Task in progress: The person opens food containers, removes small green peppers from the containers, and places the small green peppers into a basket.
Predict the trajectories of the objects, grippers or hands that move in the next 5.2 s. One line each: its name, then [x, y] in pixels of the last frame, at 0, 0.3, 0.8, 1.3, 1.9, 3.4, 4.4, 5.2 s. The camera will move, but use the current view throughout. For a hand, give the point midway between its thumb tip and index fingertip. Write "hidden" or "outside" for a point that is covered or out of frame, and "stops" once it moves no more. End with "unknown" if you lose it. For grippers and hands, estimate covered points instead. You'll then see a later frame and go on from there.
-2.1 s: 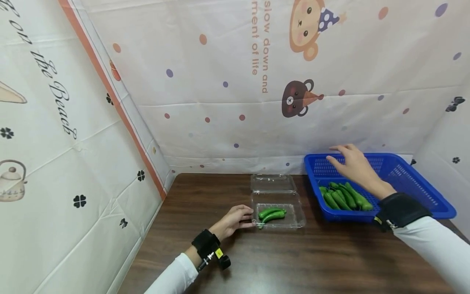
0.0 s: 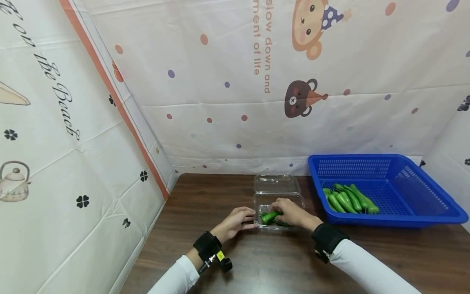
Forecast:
short green pepper: [271, 216] [272, 214] [271, 201] [273, 190] [301, 158] [358, 150] [345, 191] [343, 191]
right hand: [274, 218] [273, 216] [275, 203] [278, 192] [305, 160] [367, 155] [354, 196] [356, 176]

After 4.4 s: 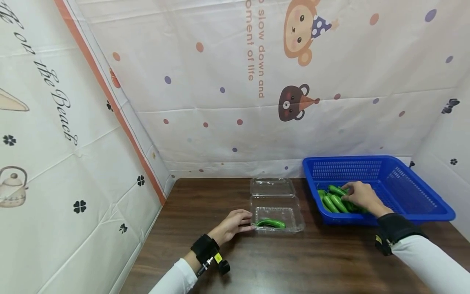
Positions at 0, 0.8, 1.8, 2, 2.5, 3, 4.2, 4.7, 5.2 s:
curved slender green pepper: [272, 222] [272, 222] [272, 222] [272, 222] [272, 222] [269, 222] [286, 170] [312, 147] [332, 139]
right hand: [347, 196] [348, 176] [283, 197] [277, 216] [276, 223] [276, 224] [294, 175] [321, 154] [341, 147]

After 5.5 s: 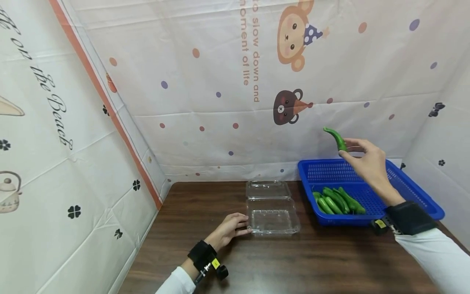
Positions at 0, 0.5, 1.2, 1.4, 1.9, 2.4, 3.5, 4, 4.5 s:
curved slender green pepper: [338, 136] [352, 145] [350, 161] [348, 168] [343, 189] [341, 193] [338, 195] [338, 195] hidden
right hand: [347, 147] [361, 156] [357, 171] [354, 176] [351, 196] [350, 199] [351, 194] [339, 176] unknown

